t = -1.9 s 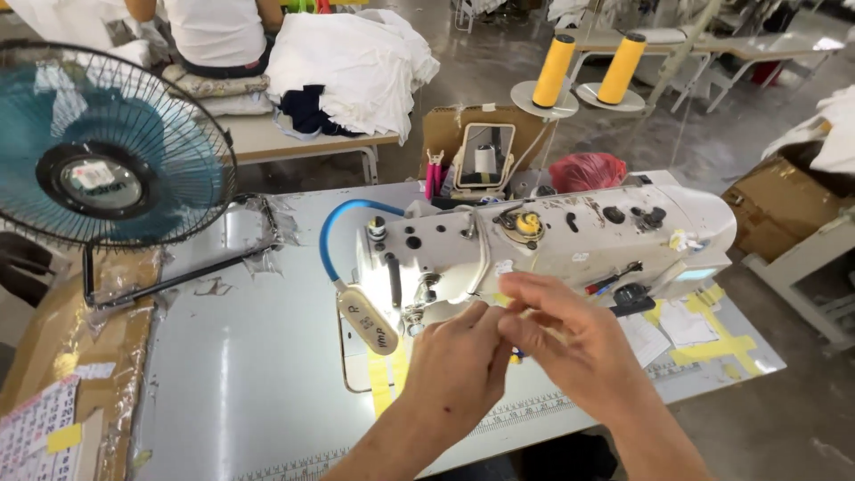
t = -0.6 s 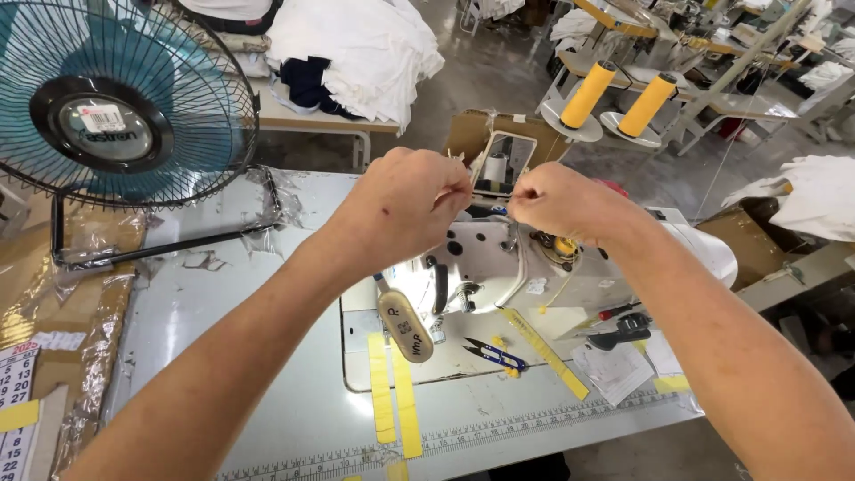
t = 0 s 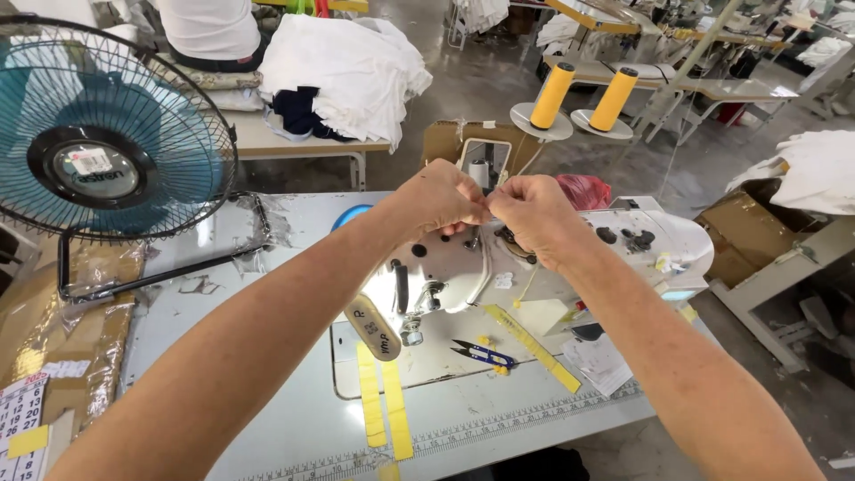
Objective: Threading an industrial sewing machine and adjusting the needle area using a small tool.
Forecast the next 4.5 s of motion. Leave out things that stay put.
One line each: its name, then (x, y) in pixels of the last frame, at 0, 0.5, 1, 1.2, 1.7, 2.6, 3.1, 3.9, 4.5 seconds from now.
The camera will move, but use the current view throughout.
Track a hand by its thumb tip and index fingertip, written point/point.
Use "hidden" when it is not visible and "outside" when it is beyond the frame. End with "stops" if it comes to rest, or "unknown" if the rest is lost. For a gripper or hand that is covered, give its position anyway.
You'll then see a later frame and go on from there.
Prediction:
thin sewing thread: (486, 203) (507, 169) (488, 175) (487, 183) (505, 193) (528, 207) (478, 216) (489, 189) (519, 207)
left hand: (488, 219)/(488, 207) (488, 203)/(487, 202) (486, 201)/(486, 201) (482, 199)/(479, 200) (477, 201)/(476, 200) (477, 200)/(476, 198) (470, 198)/(473, 198) (441, 216)/(451, 226) (460, 216)/(465, 228)
right hand: (489, 204)/(492, 212) (544, 110)/(532, 111) (513, 131)/(501, 130) (523, 138)/(505, 139) (551, 175)/(532, 169) (574, 256)/(581, 220) (465, 271)/(476, 233) (525, 172)/(519, 168) (583, 198)/(576, 185)

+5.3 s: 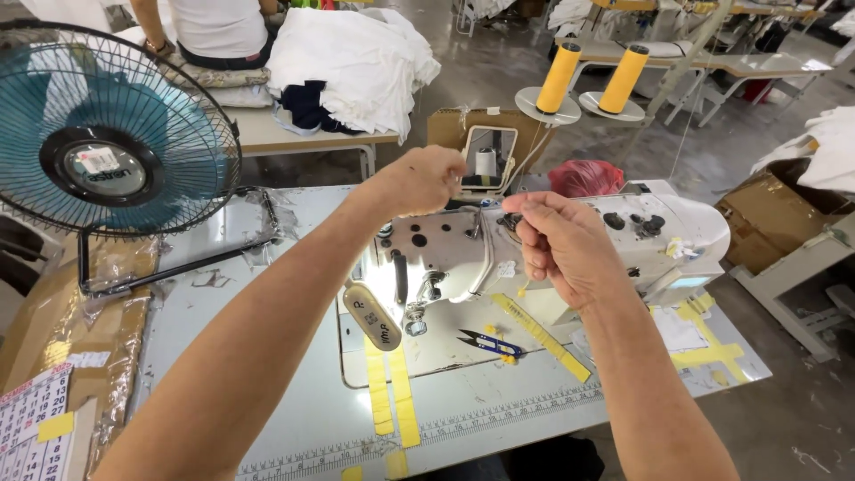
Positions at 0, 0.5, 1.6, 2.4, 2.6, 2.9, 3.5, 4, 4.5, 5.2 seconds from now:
thin sewing thread: (484, 191) (487, 190) (480, 200) (487, 200) (486, 199) (488, 199) (490, 195) (489, 181) (487, 202) (469, 213)
left hand: (454, 186)/(468, 184) (467, 175)/(457, 192) (326, 351)/(331, 335) (366, 353)/(357, 344) (368, 351)/(357, 343) (367, 342)/(372, 326) (372, 343)/(375, 340) (355, 354)/(358, 358) (360, 354)/(357, 349) (348, 345)/(354, 344)
right hand: (526, 204)/(512, 201) (506, 198)/(503, 203) (486, 200)/(488, 208) (496, 203)/(491, 223) (491, 202)/(486, 211) (497, 195)/(494, 214) (514, 200)/(526, 201) (504, 193)/(507, 201) (492, 189)/(494, 201) (490, 187)/(499, 200)

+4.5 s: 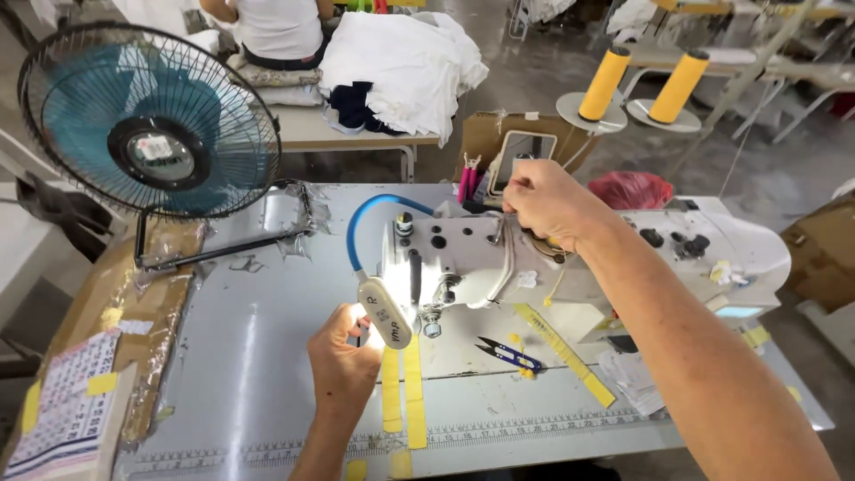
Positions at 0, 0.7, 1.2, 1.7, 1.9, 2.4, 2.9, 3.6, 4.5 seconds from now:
thin sewing thread: (505, 203) (485, 213) (488, 214) (488, 210) (493, 207) (530, 185) (525, 193) (542, 210) (547, 205)
left hand: (370, 343)/(367, 338) (358, 333)/(364, 333) (377, 317)/(376, 300) (362, 342)/(367, 338) (373, 334)/(375, 327) (298, 268)/(306, 253) (525, 208)/(526, 210) (515, 205)/(524, 207) (511, 227)/(532, 192)
right hand: (511, 190)/(512, 203) (511, 189)/(519, 202) (521, 188)/(528, 195) (523, 183)/(533, 189) (522, 183)/(534, 185) (535, 174)/(536, 191) (530, 185)/(533, 197) (563, 224)/(560, 209) (566, 205)/(559, 212)

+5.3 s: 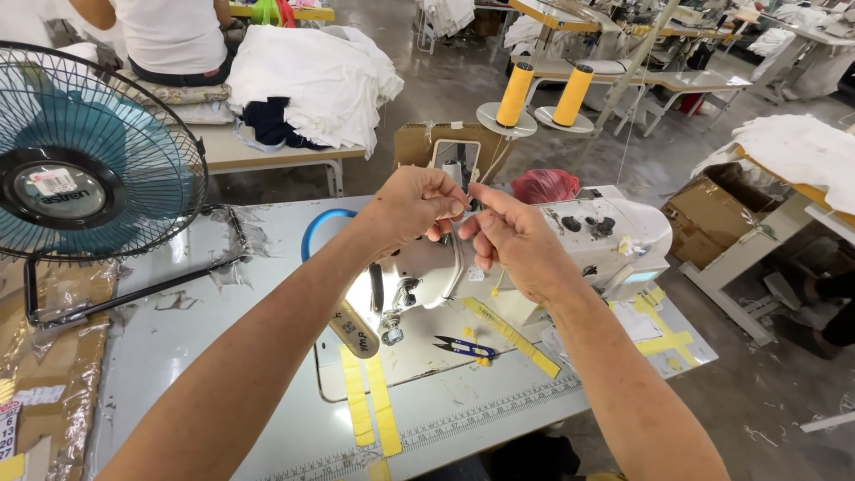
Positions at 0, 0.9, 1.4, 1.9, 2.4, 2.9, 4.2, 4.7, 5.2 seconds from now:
thin sewing thread: (469, 200) (458, 206) (478, 213) (433, 170) (460, 196) (445, 195) (462, 192) (473, 202) (462, 203)
left hand: (461, 207)/(468, 206) (473, 188)/(471, 187) (514, 192)/(516, 191) (415, 126)/(423, 136) (435, 177)/(441, 186) (447, 211)/(454, 205) (452, 201)/(461, 198) (459, 199)/(468, 197) (463, 198)/(468, 195)
right hand: (485, 218)/(471, 191) (451, 217)/(451, 221) (446, 218)/(446, 225) (460, 206)/(456, 216) (477, 202)/(477, 210) (458, 194)/(454, 202) (454, 197)/(476, 205) (495, 202)/(485, 204) (474, 212)/(466, 210)

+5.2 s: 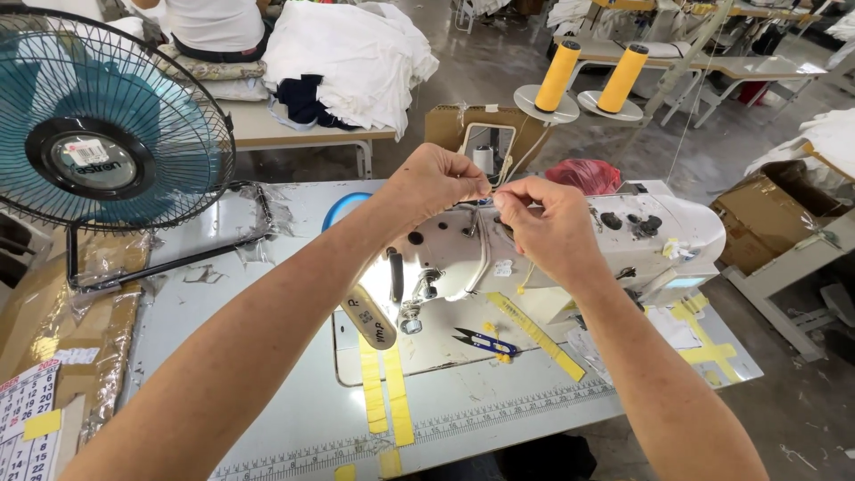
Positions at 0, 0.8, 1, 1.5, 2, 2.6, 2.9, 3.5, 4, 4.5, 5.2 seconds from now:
thin sewing thread: (492, 192) (494, 181) (493, 177) (478, 178) (476, 173) (478, 175) (477, 173) (477, 175) (474, 187) (484, 186) (475, 184)
left hand: (493, 187)/(498, 185) (492, 143)/(495, 156) (483, 145)/(487, 159) (480, 171)/(473, 181) (476, 188)/(477, 180) (477, 182)/(481, 181) (475, 180)/(479, 181) (470, 181)/(476, 181) (473, 180)/(480, 178) (472, 183)/(479, 187) (473, 181)/(478, 180)
right hand: (504, 203)/(496, 200) (502, 203)/(497, 208) (503, 205)/(499, 212) (493, 178)/(488, 188) (483, 168)/(477, 176) (488, 173)/(479, 182) (483, 165)/(475, 172) (484, 168)/(477, 171) (472, 193)/(472, 197) (492, 211)/(490, 209) (476, 191)/(477, 168)

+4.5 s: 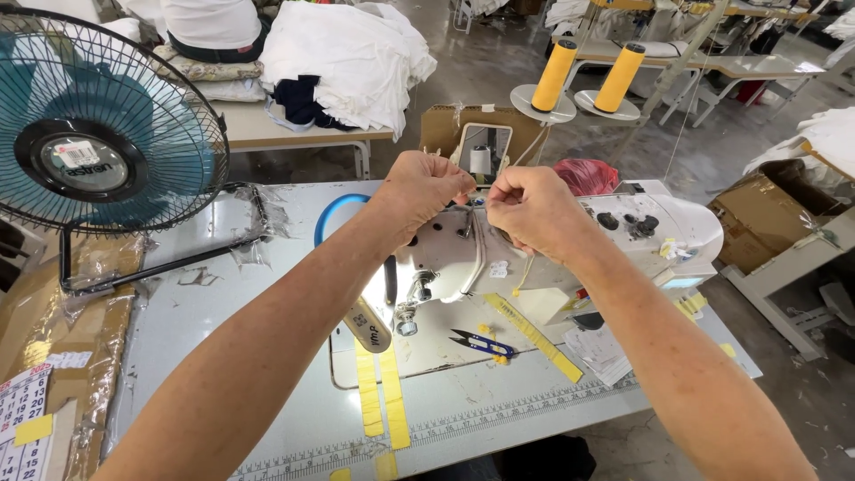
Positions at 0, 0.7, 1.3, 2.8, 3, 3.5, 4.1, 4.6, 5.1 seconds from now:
thin sewing thread: (481, 188) (472, 186) (479, 188) (477, 185) (475, 187) (482, 180) (479, 167) (479, 172) (486, 175)
left hand: (469, 185)/(476, 189) (470, 183)/(475, 182) (476, 186)/(465, 171) (470, 186)/(460, 167) (470, 187)/(458, 167) (468, 190)/(464, 167) (436, 182)/(453, 166) (422, 204)/(440, 212) (439, 189)/(451, 197)
right hand: (490, 214)/(487, 211) (473, 193)/(474, 170) (488, 191)/(495, 175) (489, 197)/(477, 182) (476, 202)/(477, 187) (497, 178)/(493, 178) (502, 175)/(501, 177) (513, 183)/(515, 187) (524, 177)/(524, 180)

